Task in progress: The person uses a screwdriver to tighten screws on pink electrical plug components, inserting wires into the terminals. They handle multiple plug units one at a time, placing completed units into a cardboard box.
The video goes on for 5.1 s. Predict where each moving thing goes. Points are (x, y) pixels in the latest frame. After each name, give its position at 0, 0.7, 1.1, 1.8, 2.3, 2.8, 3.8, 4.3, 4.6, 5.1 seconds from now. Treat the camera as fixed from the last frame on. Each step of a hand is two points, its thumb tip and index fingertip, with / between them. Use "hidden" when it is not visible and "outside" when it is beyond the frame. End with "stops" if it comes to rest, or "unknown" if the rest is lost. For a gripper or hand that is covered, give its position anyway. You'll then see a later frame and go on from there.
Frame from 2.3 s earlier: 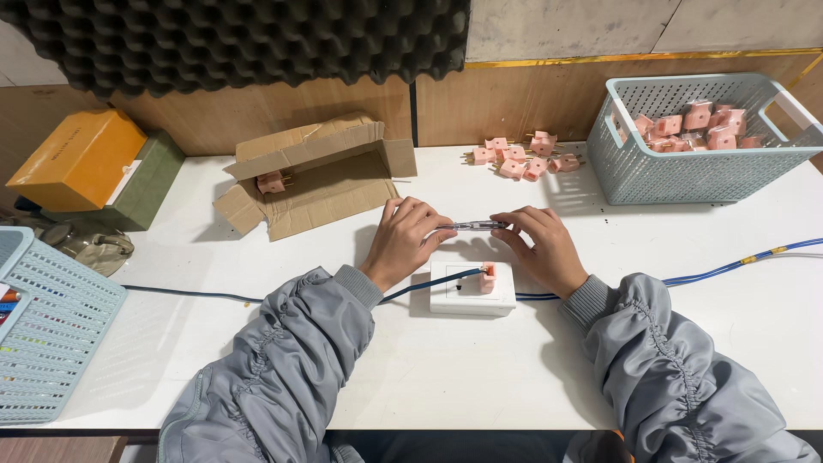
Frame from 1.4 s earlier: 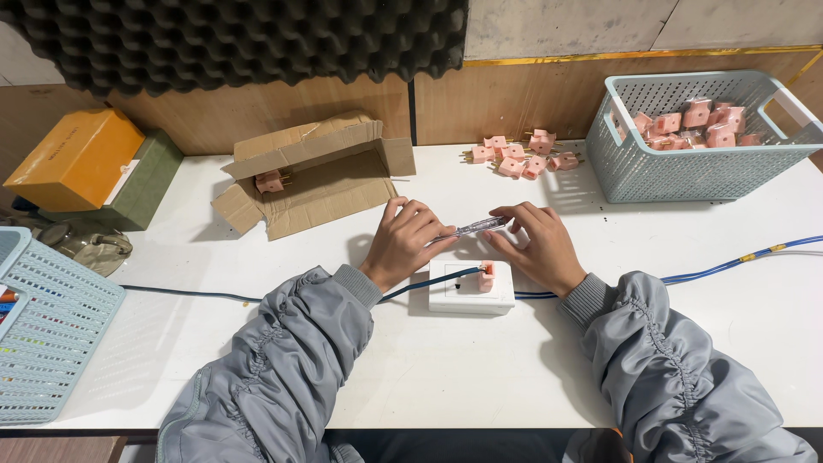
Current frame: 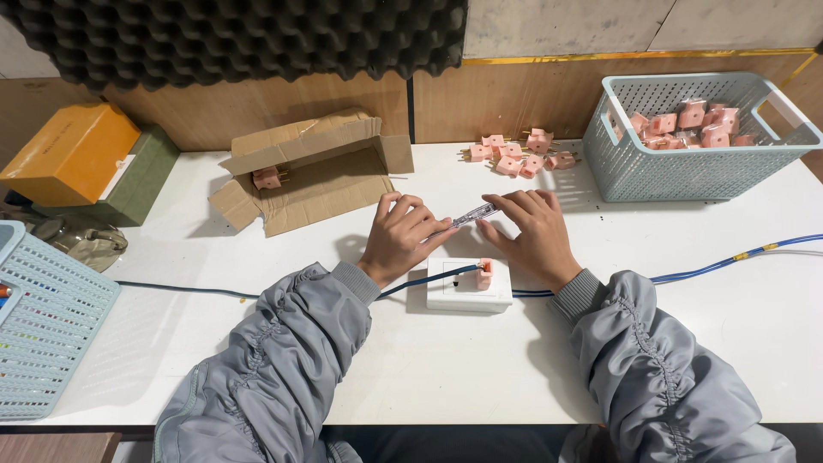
white socket box: (468, 286) (468, 286) (468, 286) (468, 286) (474, 285) (471, 280) (535, 193) (553, 202) (572, 199) (572, 199)
pink plug with dark blue cable: (484, 274) (484, 274) (484, 274) (484, 274) (486, 265) (485, 259) (432, 209) (454, 235) (465, 251) (459, 268)
left hand: (451, 222)/(445, 226) (457, 226)/(451, 231) (450, 221)/(445, 216) (460, 320)/(464, 258) (455, 305)/(447, 255) (452, 307)/(444, 253) (401, 211)/(415, 216) (425, 233)/(435, 239) (436, 245)/(441, 243) (462, 281)/(462, 258)
right hand: (480, 221)/(485, 197) (484, 224)/(481, 196) (483, 220)/(482, 197) (489, 229)/(490, 215) (476, 279)/(480, 263) (474, 271)/(476, 246) (535, 216)/(558, 171) (520, 217)/(534, 182) (467, 259)/(465, 239) (471, 269)/(472, 259)

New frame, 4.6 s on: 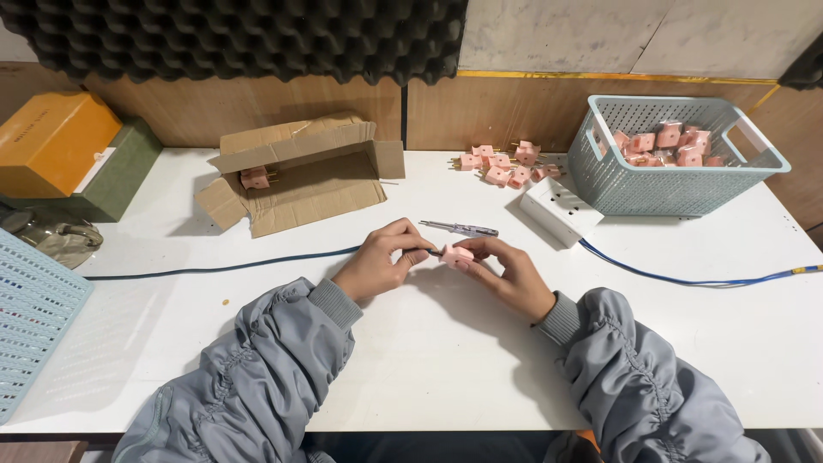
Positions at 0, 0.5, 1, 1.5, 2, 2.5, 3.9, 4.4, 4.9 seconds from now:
clear-handled screwdriver: (463, 229) (463, 229) (479, 222) (481, 256) (478, 260) (472, 267) stops
pink plug with dark blue cable: (457, 257) (450, 274) (455, 279) (455, 291) stops
left hand: (428, 250)/(433, 249) (453, 287)/(452, 264) (453, 293)/(455, 271) (452, 303)/(454, 282) (451, 304)/(457, 282) (456, 309)/(457, 286) stops
right hand: (458, 265)/(457, 245) (462, 275)/(462, 266) (489, 224)/(497, 213) (487, 251)/(474, 236) (487, 257)/(471, 243) stops

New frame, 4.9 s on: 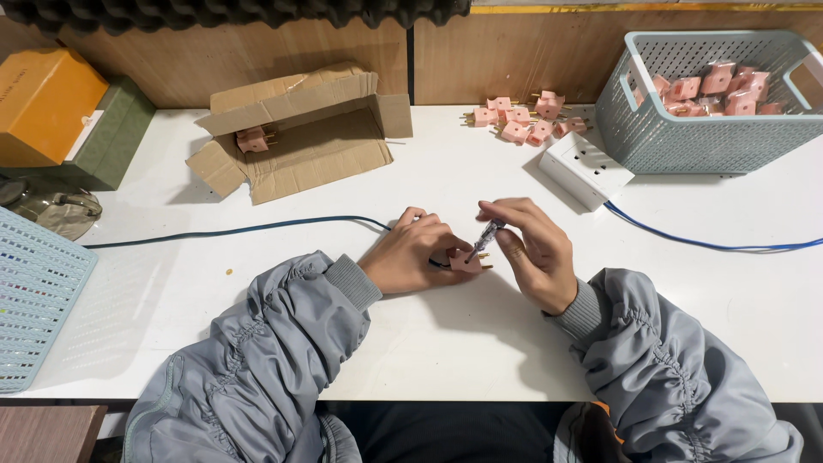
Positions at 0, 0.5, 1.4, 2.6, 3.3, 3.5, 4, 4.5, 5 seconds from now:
clear-handled screwdriver: (484, 239) (483, 238) (489, 234) (502, 244) (476, 214) (495, 185) (551, 179) (492, 238) (489, 235)
pink plug with dark blue cable: (465, 261) (466, 260) (468, 261) (414, 175) (419, 180) (441, 200) (467, 238) (464, 250) (458, 248)
left hand: (471, 279)/(472, 252) (471, 280)/(470, 253) (469, 278)/(469, 254) (386, 171)/(398, 155) (392, 176)/(403, 160) (430, 196)/(435, 172) (455, 246)/(456, 237) (459, 268)/(459, 242) (454, 261)/(446, 247)
right hand: (497, 230)/(480, 206) (497, 231)/(482, 205) (491, 231)/(489, 193) (524, 240)/(520, 227) (489, 218)/(490, 206) (514, 191)/(515, 179) (535, 186)/(532, 176) (470, 264)/(471, 237) (463, 257)/(471, 226)

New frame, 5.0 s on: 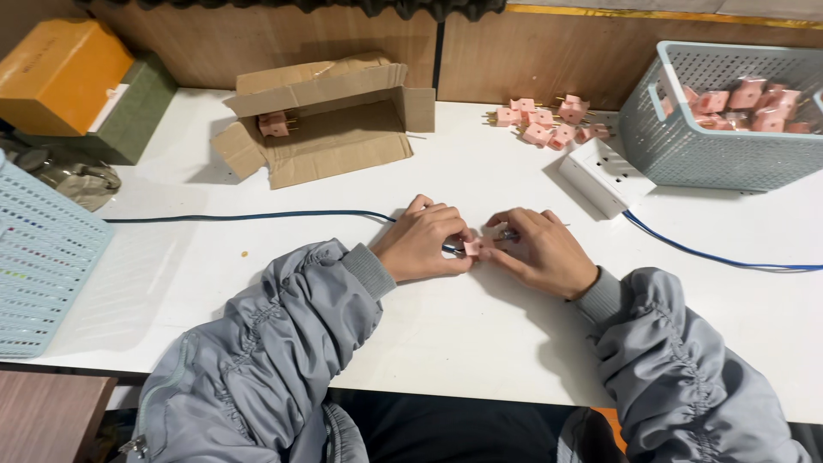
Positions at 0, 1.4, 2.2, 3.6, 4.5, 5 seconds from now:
clear-handled screwdriver: (509, 235) (548, 211) (522, 218) (504, 259) (508, 252) (540, 214)
pink plug with dark blue cable: (477, 247) (492, 219) (488, 204) (473, 255) (476, 247) (481, 252)
left hand: (472, 259)/(464, 244) (480, 226)/(465, 220) (470, 205)/(469, 190) (456, 221)/(458, 212) (463, 222)/(453, 221) (476, 263)/(474, 243)
right hand: (482, 255)/(491, 225) (515, 205)/(514, 192) (500, 236)/(500, 202) (481, 272)/(479, 244) (489, 260)/(482, 236) (523, 216)/(512, 209)

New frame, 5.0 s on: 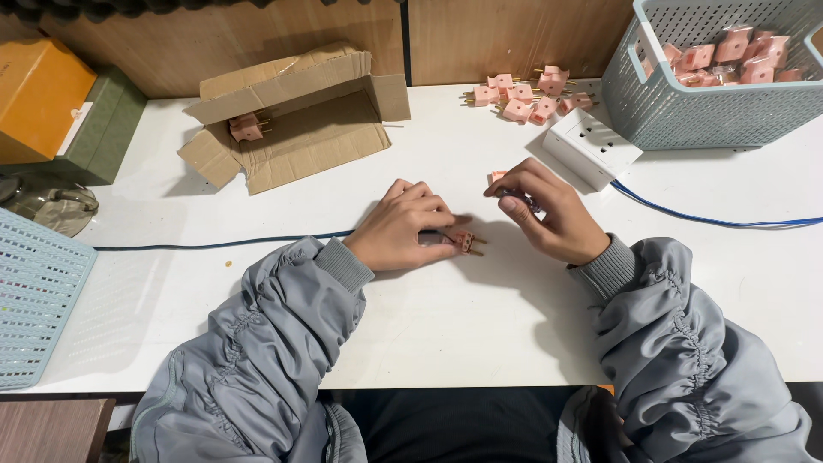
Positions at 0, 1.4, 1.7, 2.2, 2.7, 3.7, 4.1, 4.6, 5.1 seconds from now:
clear-handled screwdriver: (517, 197) (487, 215) (492, 213) (493, 214) (493, 213) (485, 222) stops
left hand: (459, 253)/(455, 233) (467, 263)/(454, 247) (472, 264)/(461, 247) stops
right hand: (500, 200)/(489, 194) (486, 221)/(482, 177) (484, 224)/(496, 189) (486, 226)/(497, 192) (483, 228)/(496, 191) (475, 229)/(475, 202) (482, 220)/(475, 192) (488, 216)/(479, 194) (486, 223)/(479, 192)

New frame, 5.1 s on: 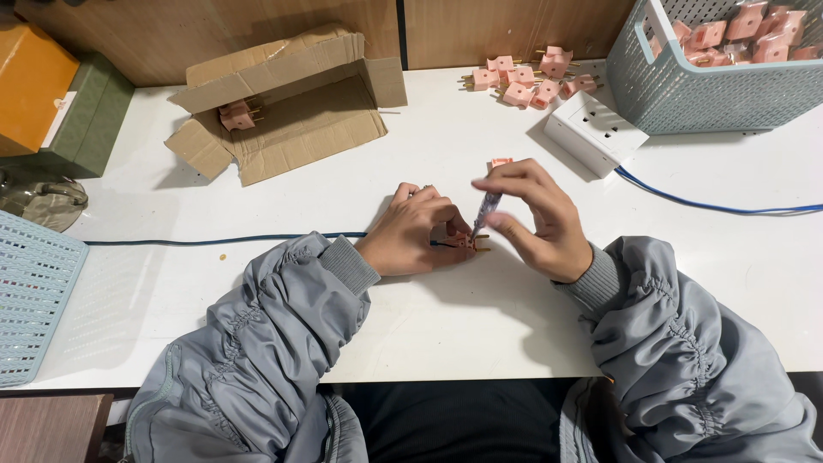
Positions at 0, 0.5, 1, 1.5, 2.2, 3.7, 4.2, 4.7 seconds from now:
clear-handled screwdriver: (486, 212) (486, 210) (490, 207) (485, 209) (516, 182) (496, 194) stops
right hand: (486, 213)/(479, 180) (488, 211)/(478, 179) (489, 207)/(477, 174) (488, 207)/(476, 168) (533, 173)/(540, 124) (488, 197)/(507, 162) (483, 206)/(505, 171) (481, 212)/(512, 181)

